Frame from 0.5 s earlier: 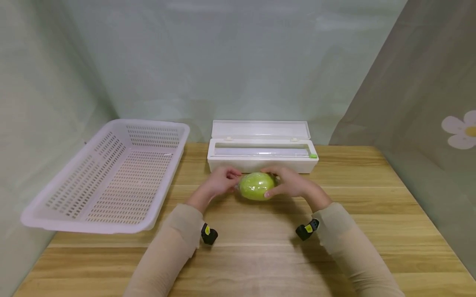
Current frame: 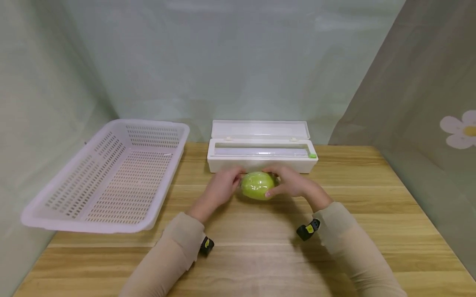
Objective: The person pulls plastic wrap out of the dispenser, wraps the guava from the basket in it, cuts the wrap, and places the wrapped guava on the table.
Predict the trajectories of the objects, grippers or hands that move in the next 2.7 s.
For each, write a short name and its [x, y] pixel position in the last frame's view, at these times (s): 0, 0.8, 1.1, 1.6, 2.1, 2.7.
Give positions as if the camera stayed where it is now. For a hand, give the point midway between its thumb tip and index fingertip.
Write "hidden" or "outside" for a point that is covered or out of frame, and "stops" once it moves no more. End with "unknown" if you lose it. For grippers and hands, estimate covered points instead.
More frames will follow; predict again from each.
left hand: [235, 176] [231, 185] [230, 183] [230, 179] [231, 184] [250, 198]

